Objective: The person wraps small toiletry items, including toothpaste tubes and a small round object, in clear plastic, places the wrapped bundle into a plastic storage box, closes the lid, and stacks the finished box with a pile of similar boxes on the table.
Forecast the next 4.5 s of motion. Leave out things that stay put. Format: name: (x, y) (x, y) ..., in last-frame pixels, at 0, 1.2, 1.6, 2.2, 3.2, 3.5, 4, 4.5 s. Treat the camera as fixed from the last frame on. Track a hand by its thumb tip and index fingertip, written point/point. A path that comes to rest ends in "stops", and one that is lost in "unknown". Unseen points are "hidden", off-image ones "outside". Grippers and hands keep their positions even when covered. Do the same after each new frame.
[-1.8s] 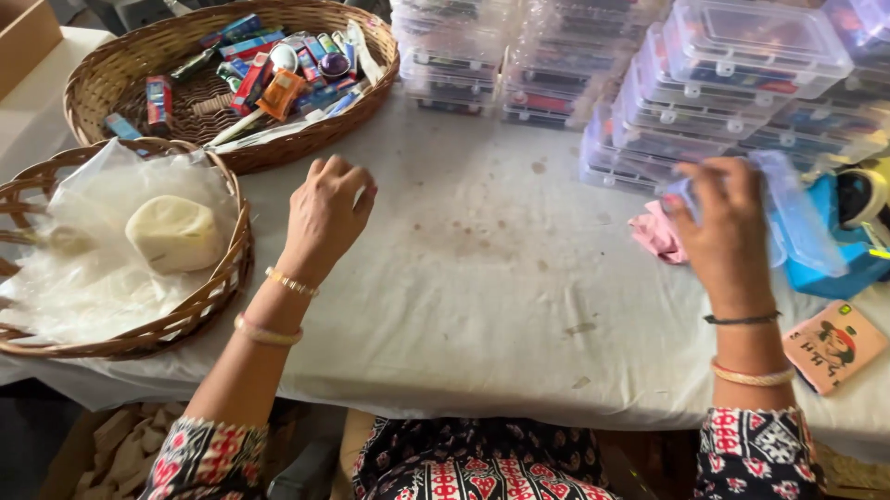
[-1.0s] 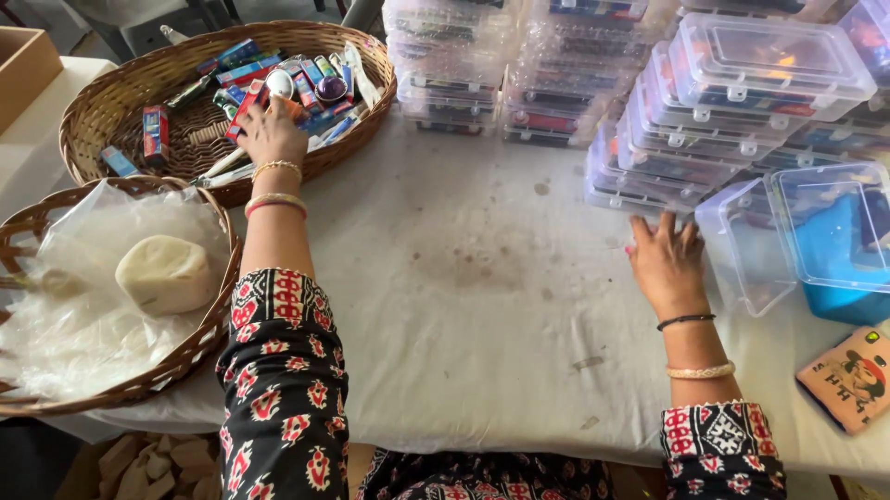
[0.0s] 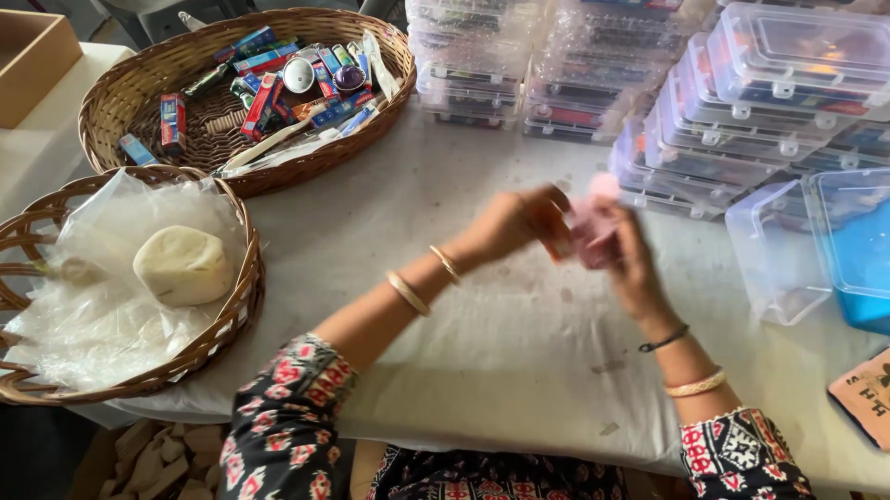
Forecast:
pink cloth: (597, 226) (582, 262) (582, 263) (582, 259) (605, 256) (604, 243) (590, 252) (589, 252)
orange soap packet: (552, 229) (511, 247) stops
blue Colgate toothpaste box: (341, 110) (341, 110) (341, 110) (341, 110) (569, 230) (520, 225) (512, 223) (512, 223)
left hand: (551, 227)/(562, 209) (457, 142)/(461, 138) (329, 119)/(321, 102) (326, 124)/(315, 109) (548, 233)/(556, 206) (501, 205)/(501, 189) (325, 94)/(302, 60) (306, 97)/(294, 106)
right hand: (589, 240)/(596, 207) (575, 256)/(575, 256) (576, 257)/(574, 257) (574, 257)/(573, 257) (572, 259)/(581, 233) (589, 243)/(591, 231) (585, 244)/(584, 237) (581, 243)/(578, 239)

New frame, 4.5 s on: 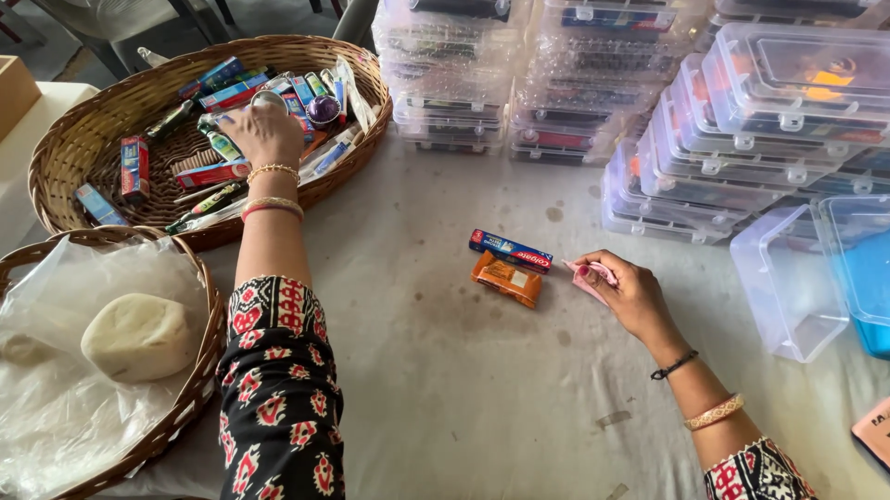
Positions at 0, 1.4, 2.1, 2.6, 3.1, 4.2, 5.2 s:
small round purple container: (323, 110) (323, 110) (323, 110) (323, 110) (323, 110) hidden (447, 234)
orange tube: (311, 147) (316, 133) (296, 107) (285, 102) hidden (271, 167) (271, 167)
left hand: (286, 120)/(274, 130) (313, 139)/(296, 128) (311, 109)/(294, 90) (299, 85)/(294, 86) (273, 114)/(265, 105) (315, 91)/(311, 69) (467, 209)/(465, 203)
right hand: (583, 269)/(578, 263) (564, 276)/(568, 262) (571, 278)/(573, 262) (573, 277)/(573, 263) (571, 275)/(572, 262) (571, 274)/(570, 262) (589, 259)/(586, 255)

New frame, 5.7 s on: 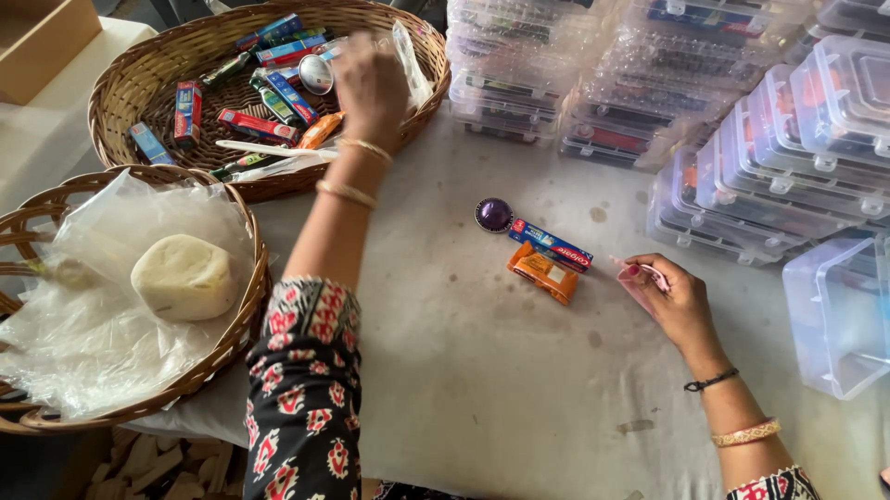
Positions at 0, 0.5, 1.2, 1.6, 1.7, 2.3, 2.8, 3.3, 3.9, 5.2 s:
pink cloth: (638, 281) (636, 284) (635, 282) (631, 278) (631, 278) (626, 271) (666, 276) (648, 265) (637, 251) (652, 251)
small dark green bottle: (275, 103) hidden hidden (331, 49) (382, 60) (597, 321) (512, 234) (479, 223) stops
left hand: (403, 70)/(380, 57) (303, 103)/(278, 98) (298, 113)/(267, 68) (337, 36)/(324, 26) (391, 42)/(383, 29) (628, 311)/(628, 261) (538, 252)/(546, 240) (529, 224)/(530, 212) (327, 248)/(311, 243) (112, 272)/(79, 249)
right hand: (635, 272)/(630, 264) (629, 273)/(628, 267) (630, 273)/(625, 264) (627, 272)/(623, 264) (633, 268)/(628, 265) (639, 279)/(619, 247) (678, 263)/(677, 244) (640, 278)/(643, 259) (625, 280)/(631, 255) (382, 238)/(378, 223)

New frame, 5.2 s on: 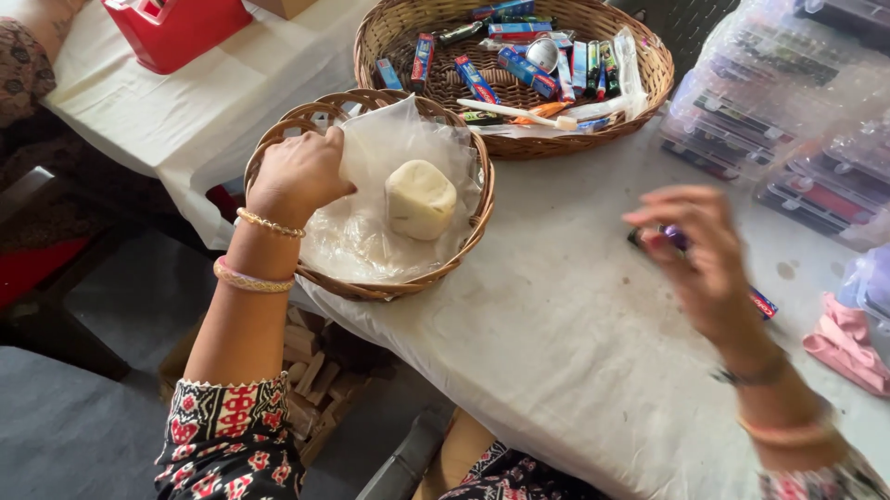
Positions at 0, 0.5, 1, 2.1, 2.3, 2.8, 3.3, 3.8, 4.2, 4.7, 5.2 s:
small clear plastic bag: (378, 146) (380, 147) (405, 136) (364, 48) (547, 74) (764, 239) (743, 277) (745, 251) (747, 251) stops
left hand: (344, 182)/(327, 154) (360, 203)/(336, 174) (359, 190)/(370, 147) (310, 63)/(342, 38) (505, 82)/(514, 70) (736, 204)/(742, 185) (745, 234)/(764, 179) (705, 207)/(690, 208) (717, 214)/(690, 224) (724, 220)/(692, 224) (733, 232)/(704, 229)
right hand: (643, 235)/(636, 220) (403, 238)/(395, 165) (403, 229)/(407, 157) (624, 201)/(634, 175) (777, 261)/(773, 246) (839, 301)/(805, 268) (772, 297)/(774, 281) (791, 297)/(806, 277) (802, 291)/(781, 306) (802, 295)/(833, 285) (800, 299)/(831, 287)

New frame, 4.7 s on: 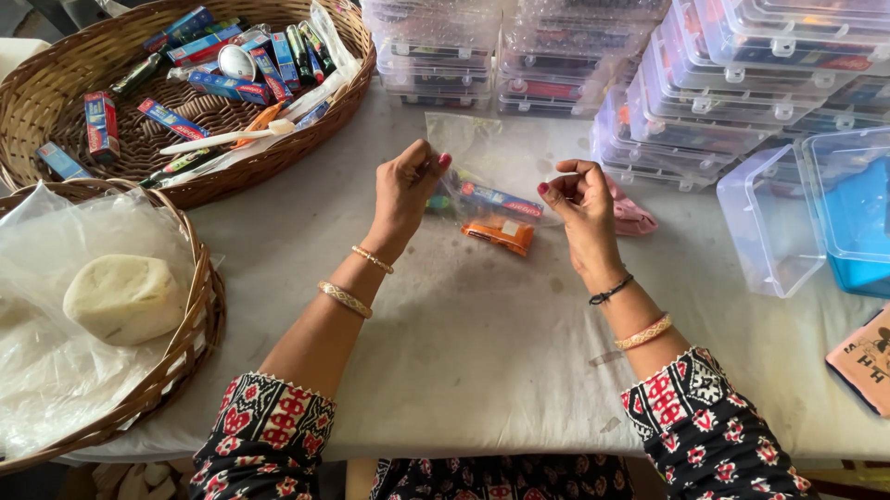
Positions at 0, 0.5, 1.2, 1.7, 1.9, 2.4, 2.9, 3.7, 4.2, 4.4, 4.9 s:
orange soap packet: (498, 233) (498, 233) (498, 233) (498, 233) (498, 233) (498, 233) (499, 220) (507, 209) stops
small dark green bottle: (439, 204) (439, 204) (439, 204) (439, 204) (439, 204) (439, 204) (439, 204) (483, 182) (457, 207) (447, 217) (423, 239)
small clear plastic bag: (489, 174) (492, 177) (485, 170) (472, 176) (483, 183) (419, 216) (404, 226) (376, 227) (388, 208) (387, 221) (426, 227)
left hand: (449, 158)/(430, 174) (459, 166)/(438, 174) (456, 158)/(435, 146) (480, 241)/(511, 167) (469, 238)/(490, 155) (492, 222)/(495, 200) (432, 184)/(444, 181) (450, 211)/(450, 194) (473, 225)/(478, 209) (471, 212)/(469, 186) (412, 185)/(405, 179)
right hand: (541, 188)/(558, 168) (544, 191)/(560, 170) (550, 181)/(509, 189) (550, 191)/(481, 194) (567, 182)/(497, 193) (529, 205)/(487, 213) (510, 236)/(511, 211) (496, 178)/(493, 169) (486, 189)/(476, 198) (478, 199)/(473, 205) (467, 234)/(456, 222)

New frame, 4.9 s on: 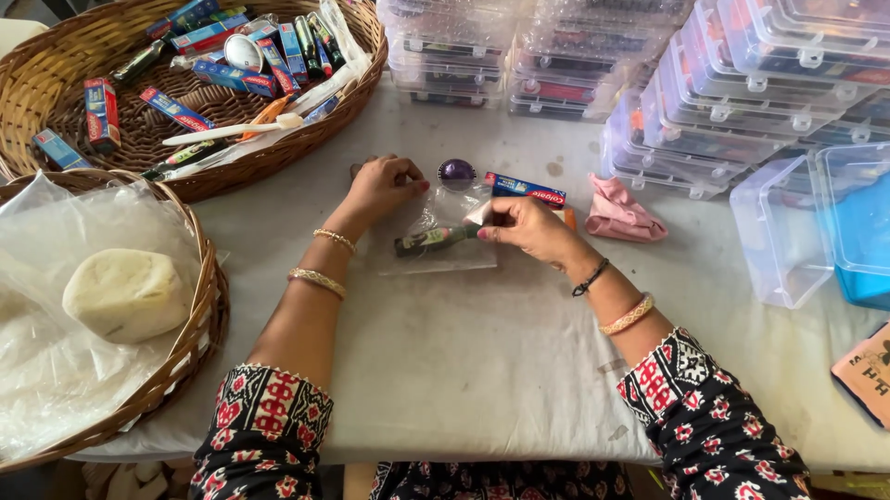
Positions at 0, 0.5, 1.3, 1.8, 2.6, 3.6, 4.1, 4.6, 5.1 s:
orange soap packet: (569, 218) (569, 218) (569, 218) (569, 218) (569, 218) (527, 211) (475, 203) (459, 200) (439, 205)
blue Colgate toothpaste box: (526, 190) (526, 190) (528, 189) (555, 184) (427, 218) (413, 219) stops
small dark green bottle: (434, 239) (422, 249) (410, 242) stops
small clear plastic bag: (438, 226) (431, 228) (427, 216) (430, 215) (426, 217) stops
left hand: (425, 184)/(417, 177) (432, 182)/(423, 174) (373, 146)/(375, 145) (381, 154)/(383, 150) (380, 155)/(382, 153) (384, 154)/(386, 152) (385, 156)/(386, 155) (382, 159)/(385, 157) (381, 162)/(385, 157)
right hand: (480, 235)/(469, 223) (460, 266)/(449, 239) (538, 197)/(543, 180) (577, 190)/(568, 168) (476, 221)/(480, 204) (539, 238)/(540, 201) (492, 225)/(489, 197) (484, 210)/(491, 198) (481, 204)/(484, 197)

